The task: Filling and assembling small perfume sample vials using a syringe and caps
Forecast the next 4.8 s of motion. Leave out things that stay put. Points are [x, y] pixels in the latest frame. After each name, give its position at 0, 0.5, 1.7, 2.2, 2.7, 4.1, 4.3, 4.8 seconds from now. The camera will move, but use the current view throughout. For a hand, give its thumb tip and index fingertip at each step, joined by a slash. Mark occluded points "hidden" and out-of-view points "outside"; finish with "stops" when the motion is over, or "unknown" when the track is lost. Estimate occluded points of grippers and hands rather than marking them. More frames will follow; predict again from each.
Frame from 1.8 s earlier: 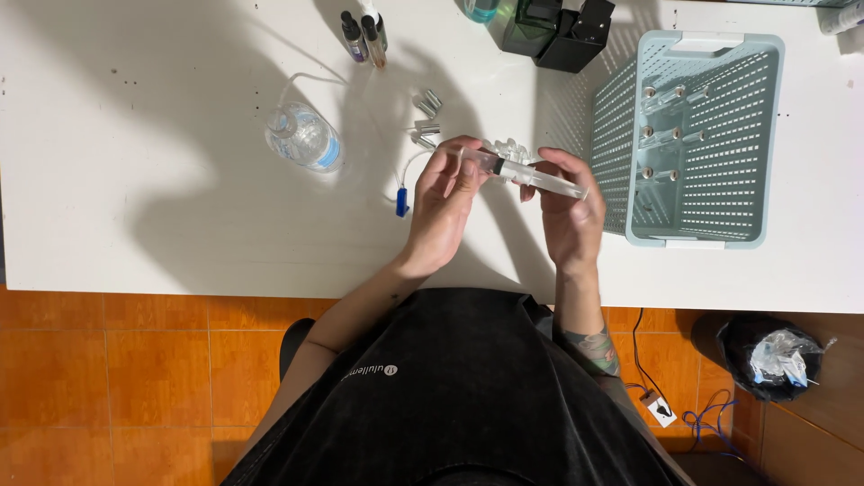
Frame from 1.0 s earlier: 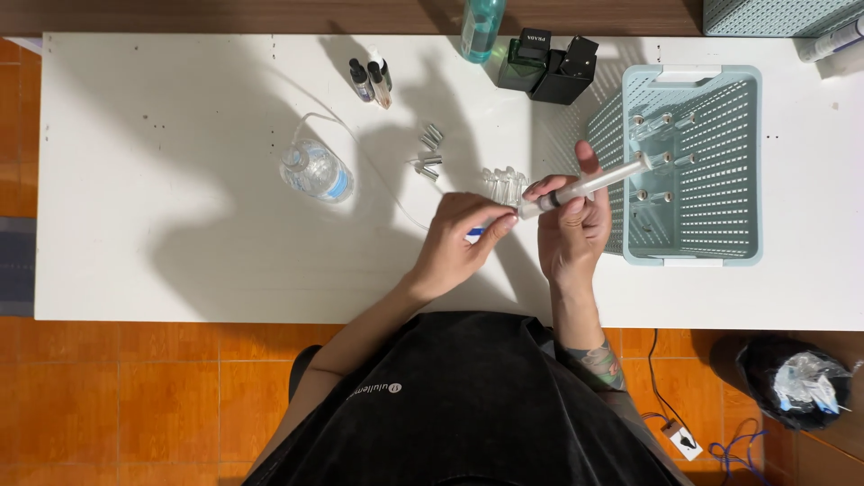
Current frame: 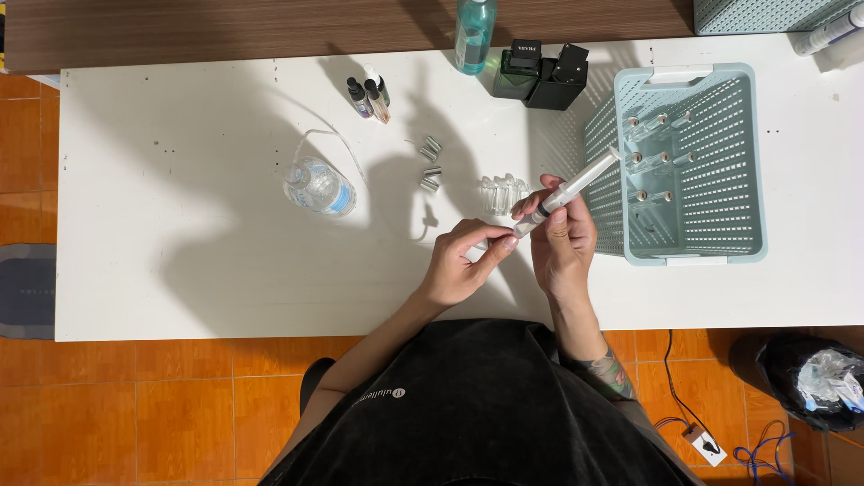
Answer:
clear plastic syringe: [567, 193] [569, 195] [575, 206] [587, 211] [561, 218] [518, 243] [518, 243] [520, 250]
left hand: [512, 242]/[515, 239] [516, 246]/[521, 245] [521, 259]/[530, 263] [523, 271]/[533, 278] [487, 256]/[503, 256] [479, 249]/[494, 227] [478, 249]/[491, 234] [481, 252]/[495, 243]
right hand: [559, 211]/[544, 179] [568, 210]/[548, 190] [577, 216]/[561, 199] [580, 223]/[580, 196] [539, 240]/[535, 223] [484, 260]/[483, 243] [483, 260]/[481, 245] [482, 265]/[486, 258]

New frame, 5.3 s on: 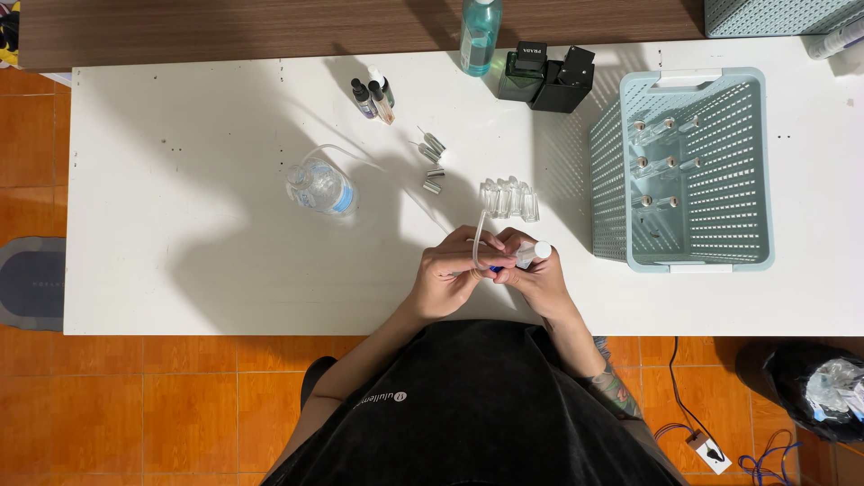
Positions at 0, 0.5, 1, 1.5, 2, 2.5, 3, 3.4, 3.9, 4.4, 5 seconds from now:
clear plastic syringe: [529, 254] [530, 249] [520, 234] [580, 223] [590, 224] [594, 230] [577, 225] [579, 241] [581, 237] [575, 245] [565, 239]
clear tube with blue connector: [490, 267] [493, 264] [475, 244] [419, 242] [426, 238] [460, 232] [420, 247] stops
left hand: [497, 263]/[509, 260] [497, 262]/[513, 257] [472, 247]/[485, 239] [410, 241]/[426, 236] [426, 244]/[431, 236] [465, 245]/[466, 225] [499, 222]/[505, 193] [493, 230]/[501, 205] [494, 229]/[500, 200] [494, 231]/[500, 197] [494, 227]/[500, 192]
right hand: [490, 274]/[501, 265] [496, 274]/[503, 265] [503, 267]/[492, 237] [582, 234]/[549, 213] [572, 227]/[572, 202] [570, 230]/[580, 203] [559, 234]/[563, 209] [563, 247]/[567, 223] [564, 247]/[568, 221] [558, 263]/[570, 227] [579, 293]/[559, 214]

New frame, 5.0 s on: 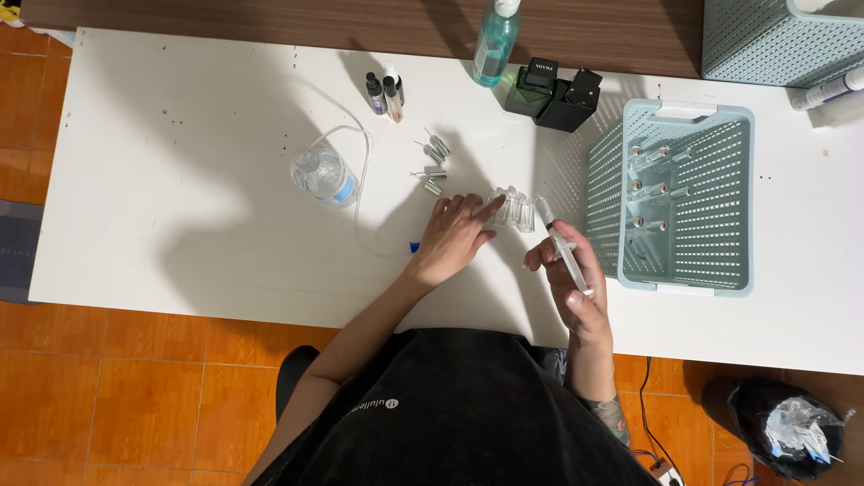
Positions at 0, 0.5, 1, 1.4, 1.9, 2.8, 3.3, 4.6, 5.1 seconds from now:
clear plastic syringe: [562, 248] [555, 247] [551, 247] [548, 248] [558, 251] [537, 259] [528, 258] [533, 255] [555, 250]
small clear glass vial: [488, 207] [488, 207] [488, 207] [486, 210] [486, 216] [452, 232] [458, 241] [459, 237] [458, 228]
left hand: [490, 233]/[500, 199] [493, 230]/[491, 208] [500, 232]/[482, 192] [490, 226]/[483, 202] [492, 227]/[489, 205] [456, 245]/[457, 225] [466, 253]/[466, 228] [468, 248]/[466, 226] [470, 240]/[465, 216]
right hand: [572, 301]/[558, 224] [552, 306]/[552, 229] [544, 301]/[548, 233] [548, 309]/[544, 238] [565, 307]/[555, 233] [574, 304]/[523, 240] [565, 302]/[513, 245] [578, 296]/[521, 241] [620, 284]/[547, 242]

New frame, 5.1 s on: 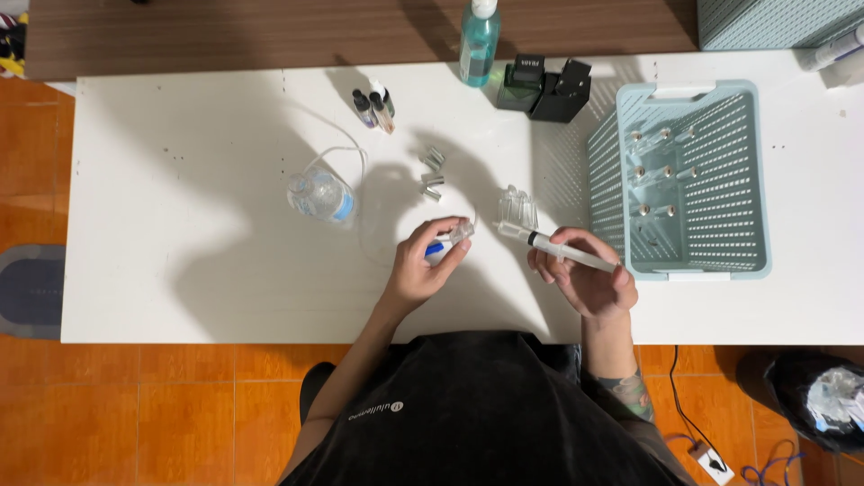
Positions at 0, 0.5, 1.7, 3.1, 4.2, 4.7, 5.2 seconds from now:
clear plastic syringe: [558, 248] [558, 239] [533, 240] [528, 238] [522, 236] stops
right hand: [628, 279]/[550, 241] [636, 261]/[555, 233] [595, 253]/[525, 232] [589, 251]/[524, 232] [579, 245]/[524, 230] [575, 244]/[523, 232] [571, 244]/[522, 229]

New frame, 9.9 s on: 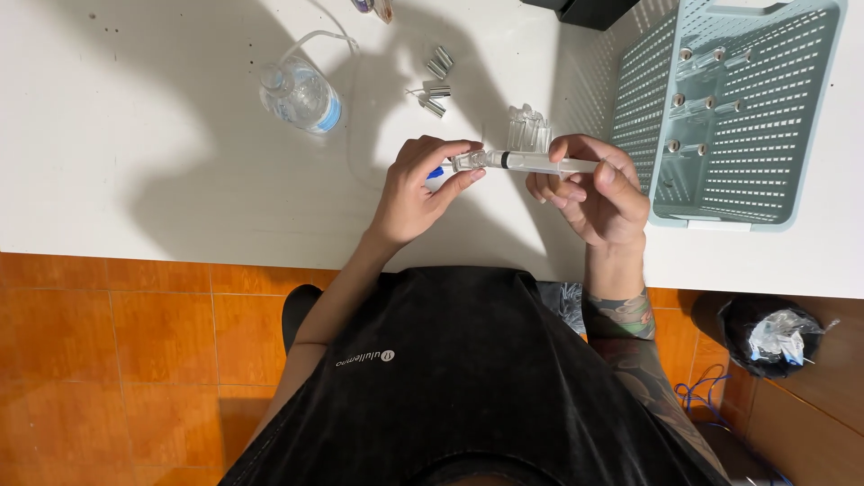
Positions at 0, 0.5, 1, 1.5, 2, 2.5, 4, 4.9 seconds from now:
clear plastic syringe: [539, 163] [536, 161] [532, 159] [511, 146] [350, 50] [259, 60] [250, 64] [502, 63]
small clear glass vial: [468, 162] [468, 161] [465, 161] [440, 153] [411, 161] [407, 163] [406, 172] [392, 162]
left hand: [477, 172]/[476, 149] [476, 174]/[477, 150] [473, 173]/[474, 149] [449, 167]/[443, 141] [422, 171]/[418, 153] [418, 175]/[412, 156] [418, 184]/[414, 162] [409, 173]/[399, 149]
right hand: [604, 172]/[552, 157] [604, 166]/[555, 153] [598, 165]/[556, 152] [580, 159]/[532, 145] [387, 39]/[355, 32] [256, 47]/[237, 62] [236, 50]/[222, 65] [479, 157]/[465, 129]

